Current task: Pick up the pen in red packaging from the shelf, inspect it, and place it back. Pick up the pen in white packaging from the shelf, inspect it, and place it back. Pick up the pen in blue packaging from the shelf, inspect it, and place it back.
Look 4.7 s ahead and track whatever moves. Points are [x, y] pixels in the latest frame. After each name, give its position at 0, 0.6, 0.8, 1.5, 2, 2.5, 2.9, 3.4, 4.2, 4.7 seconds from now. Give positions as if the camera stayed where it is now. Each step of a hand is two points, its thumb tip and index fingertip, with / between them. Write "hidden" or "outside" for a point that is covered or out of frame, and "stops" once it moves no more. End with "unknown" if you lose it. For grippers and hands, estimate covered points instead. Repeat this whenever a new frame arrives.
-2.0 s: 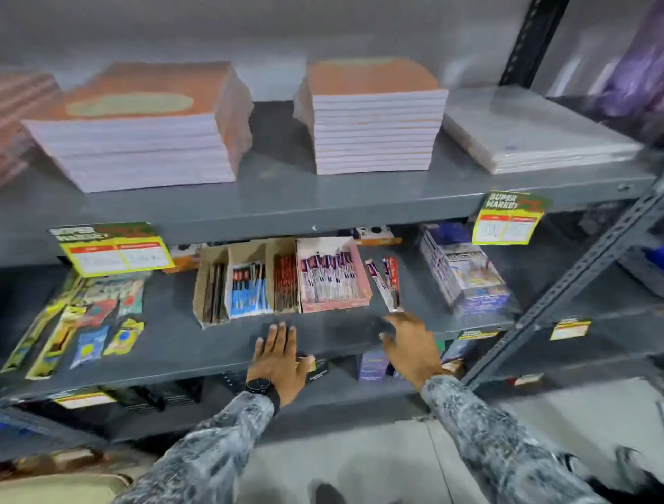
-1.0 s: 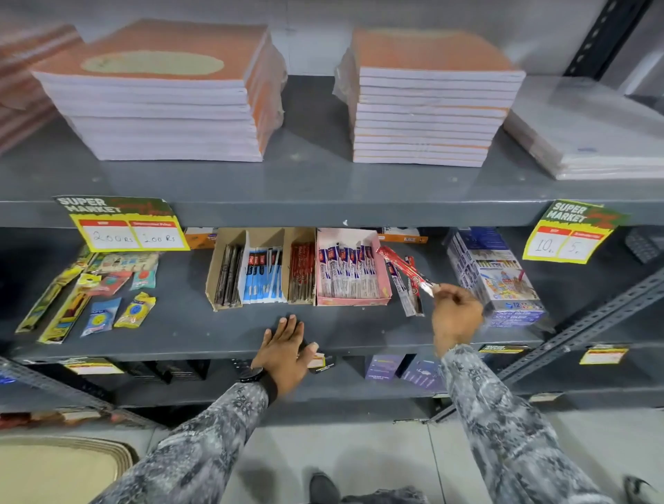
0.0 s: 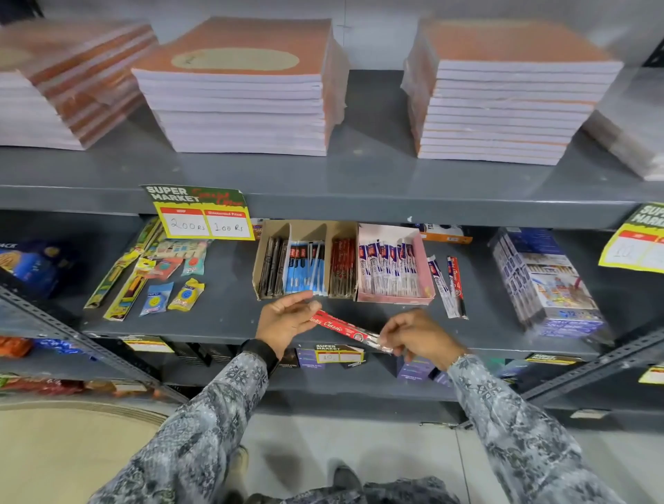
pen in red packaging: [456, 286] [456, 286] [456, 286] [473, 265] [342, 330] [338, 281] hidden hidden hidden hidden
pen in white and blue packaging: [441, 287] [441, 287] [441, 287] [441, 287] [441, 287] [441, 287] [441, 287] [444, 282] [352, 325] [400, 245]
left hand: [315, 309]/[313, 297] [316, 338]/[311, 315] [324, 346]/[312, 317] [324, 341]/[312, 314] [322, 334]/[322, 317] [297, 330]/[291, 310] [321, 341]/[314, 315] [326, 343]/[316, 315] [336, 327]/[339, 305] [328, 302]/[329, 295]
right hand: [384, 343]/[384, 342] [366, 321]/[365, 311] [455, 317]/[447, 306] [471, 306]/[467, 291] [375, 319]/[378, 313] [350, 310]/[356, 307] [411, 324]/[402, 309] [466, 306]/[465, 307] [397, 317]/[395, 319] [424, 276]/[422, 274]

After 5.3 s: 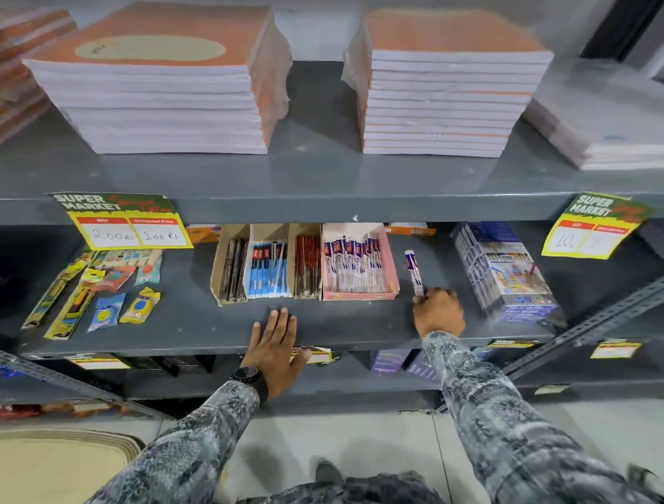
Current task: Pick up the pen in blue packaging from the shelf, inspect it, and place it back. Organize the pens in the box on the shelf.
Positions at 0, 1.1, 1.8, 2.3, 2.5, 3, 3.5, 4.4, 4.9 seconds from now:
pen in white and blue packaging: [414, 274] [326, 311] [341, 262] [344, 262] [343, 262] hidden hidden hidden hidden
left hand: [308, 347]/[290, 315] [296, 328]/[296, 308] [296, 322]/[301, 304] [329, 278]/[315, 250] [333, 279]/[322, 250] [328, 280]/[320, 252] [282, 280]/[270, 254] [323, 280]/[317, 253] [248, 276]/[238, 251]
right hand: [419, 299]/[427, 302] [354, 301]/[357, 294] [364, 288]/[352, 285] [353, 278]/[362, 275] [356, 270]/[364, 271] [363, 273]/[374, 268] [296, 288]/[303, 277] [333, 277]/[343, 258] [280, 276]/[268, 257]

